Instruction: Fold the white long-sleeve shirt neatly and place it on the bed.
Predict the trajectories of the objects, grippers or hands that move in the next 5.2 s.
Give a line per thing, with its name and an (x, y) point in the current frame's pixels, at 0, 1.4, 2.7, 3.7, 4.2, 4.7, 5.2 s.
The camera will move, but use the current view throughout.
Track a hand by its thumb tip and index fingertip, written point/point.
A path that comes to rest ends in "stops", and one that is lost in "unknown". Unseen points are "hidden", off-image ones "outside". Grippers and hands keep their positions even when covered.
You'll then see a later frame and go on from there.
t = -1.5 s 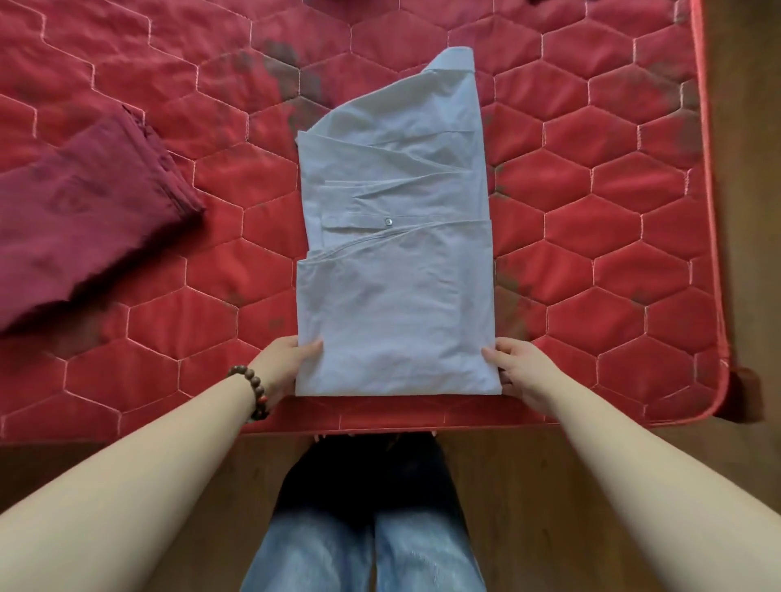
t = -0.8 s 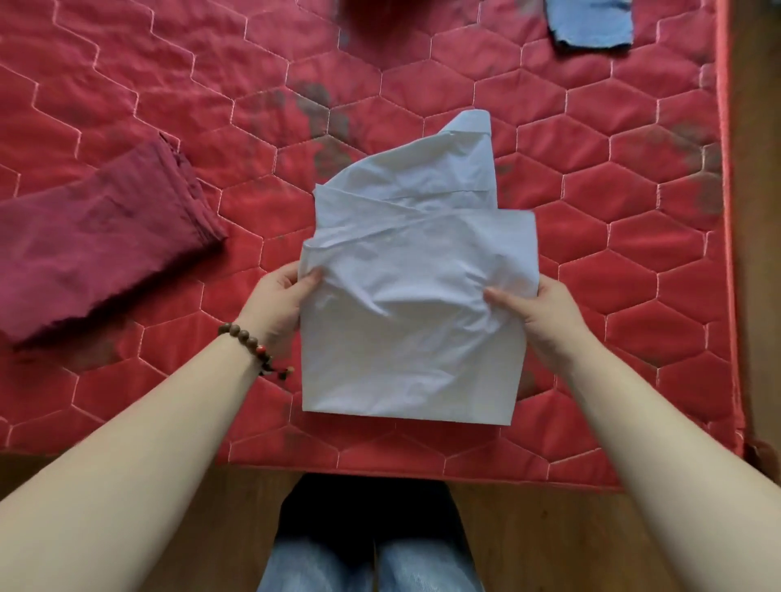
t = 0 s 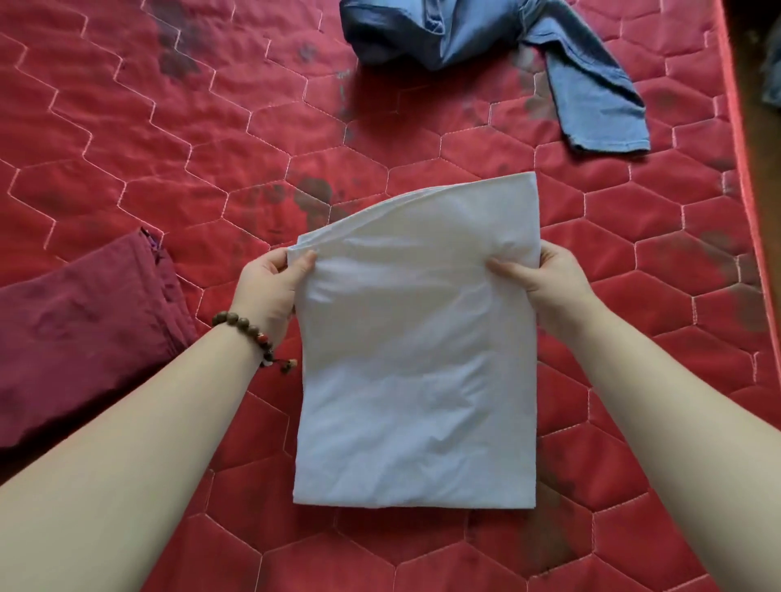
white long-sleeve shirt: (417, 348) (410, 347) (403, 360) (503, 325) (490, 283) (434, 343) (377, 391)
left hand: (314, 254)/(321, 256) (405, 350)/(395, 300) (457, 357)/(499, 320) (450, 240)/(464, 237) (399, 299)/(416, 293) (290, 348)/(310, 348) (274, 379)/(278, 346)
right hand: (487, 265)/(488, 253) (421, 346)/(419, 305) (466, 408)/(526, 362) (621, 325)/(628, 324) (573, 385)/(567, 369) (447, 487)/(446, 472) (357, 465)/(371, 441)

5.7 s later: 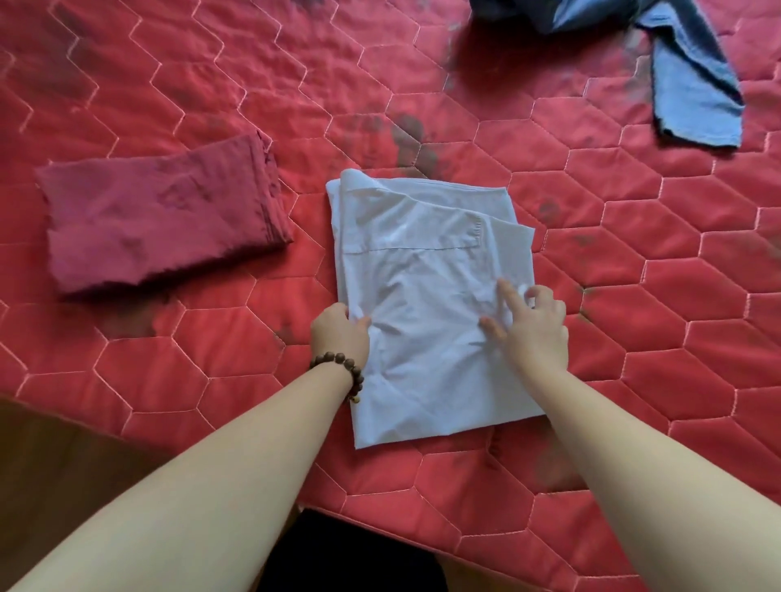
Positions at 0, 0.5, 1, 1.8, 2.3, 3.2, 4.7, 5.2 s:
white long-sleeve shirt: (433, 305) (441, 318) (450, 297) (451, 298) (448, 293) (447, 298) (449, 279) (448, 277)
left hand: (363, 314)/(352, 326) (359, 240)/(344, 239) (376, 181)/(358, 145) (423, 230)/(412, 190) (424, 338)/(415, 285) (342, 328)/(391, 313) (430, 262)/(428, 224) (423, 260)/(425, 219)
right hand: (484, 316)/(502, 282) (492, 257)/(521, 247) (538, 253)/(566, 230) (498, 248)/(514, 217) (475, 327)/(483, 288) (551, 363)/(501, 327) (442, 271)/(454, 243) (467, 281)/(494, 246)

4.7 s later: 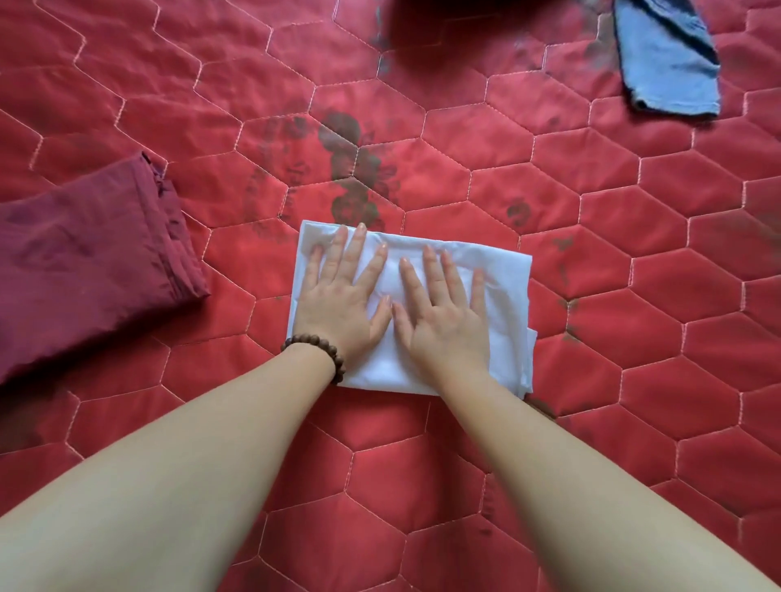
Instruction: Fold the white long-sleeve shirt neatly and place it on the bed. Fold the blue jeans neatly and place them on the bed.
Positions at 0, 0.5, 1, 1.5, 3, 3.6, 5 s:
white long-sleeve shirt: (412, 311) (410, 316) (405, 315) (406, 314) (113, 285) (133, 296) (87, 280)
left hand: (387, 296)/(379, 247) (378, 295)/(374, 242) (380, 296)/(374, 246) (340, 289)/(334, 253) outside outside (375, 127)/(344, 69)
right hand: (403, 304)/(413, 265) (435, 311)/(461, 264) (412, 313)/(427, 268) (467, 318)/(493, 281) (96, 241)/(91, 192) (43, 262)/(61, 207) (461, 157)/(471, 104)

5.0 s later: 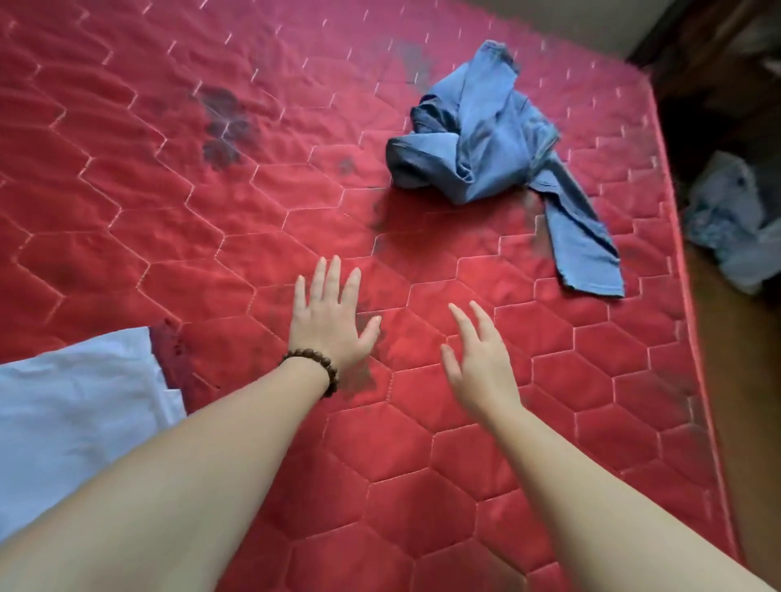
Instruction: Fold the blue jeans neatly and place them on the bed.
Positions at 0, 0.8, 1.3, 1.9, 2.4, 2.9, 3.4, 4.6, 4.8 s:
blue jeans: (494, 146) (494, 146) (487, 165) (461, 280) (451, 313) (439, 342) (422, 448) outside hidden
left hand: (376, 313)/(353, 265) (404, 269)/(356, 231) (404, 268)/(357, 228) (369, 460)/(338, 403) (416, 403)/(365, 327) (438, 408)/(395, 339) (412, 561)/(363, 476) unknown
right hand: (444, 343)/(452, 302) (405, 179)/(418, 129) (434, 251)/(437, 256) (410, 449)/(405, 438) (436, 387)/(460, 355) (434, 395)/(446, 345) (431, 516)/(437, 461) unknown

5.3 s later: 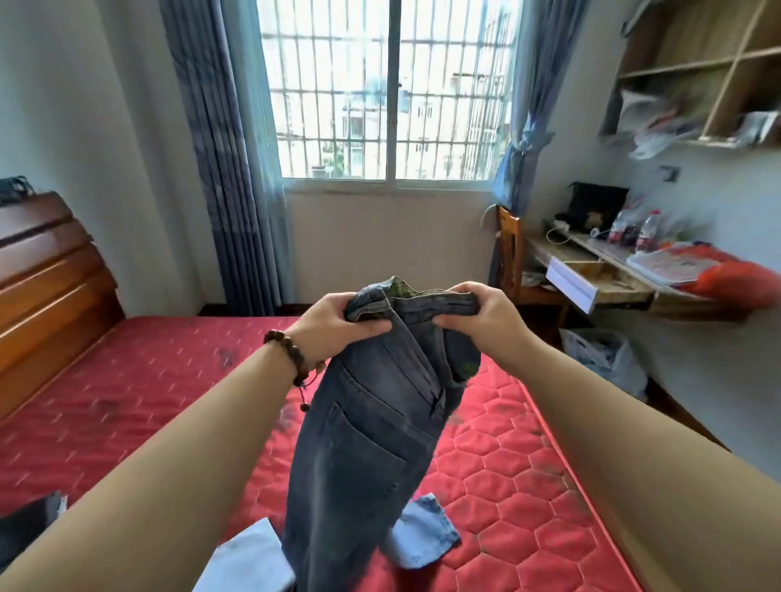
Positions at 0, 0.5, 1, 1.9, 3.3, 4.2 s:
blue jeans: (372, 427) (447, 375) (491, 366) (499, 308) (452, 305) (487, 409)
left hand: (389, 325)/(391, 313) (401, 297)/(401, 292) (455, 346)/(433, 334) (336, 173)/(336, 162) (393, 110)/(399, 97) (423, 4)/(416, 8)
right hand: (433, 324)/(442, 301) (438, 239)/(456, 223) (492, 184)/(510, 168) (670, 163)/(679, 148) (541, 142)/(519, 148) (570, 432)/(567, 396)

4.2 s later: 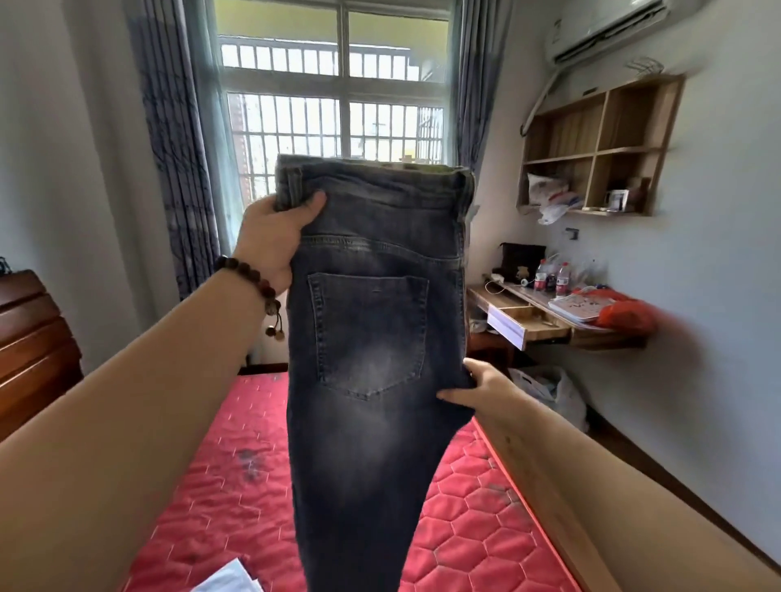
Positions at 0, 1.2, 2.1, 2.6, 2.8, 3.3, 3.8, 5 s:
blue jeans: (378, 372) (420, 585) (379, 530) (377, 568) (382, 580) (372, 541) (376, 552) (375, 575)
left hand: (326, 198)/(324, 198) (362, 430)/(363, 420) (333, 408)/(322, 418) (336, 458)/(313, 459) (338, 485)/(323, 494) (330, 453)/(323, 460) (353, 475)/(347, 461) outside
right hand: (439, 394)/(436, 374) (451, 427)/(451, 408) (377, 406)/(388, 405) (370, 452)/(387, 444) (374, 472)/(392, 468) (373, 444)/(381, 445) (354, 475)/(354, 460) outside

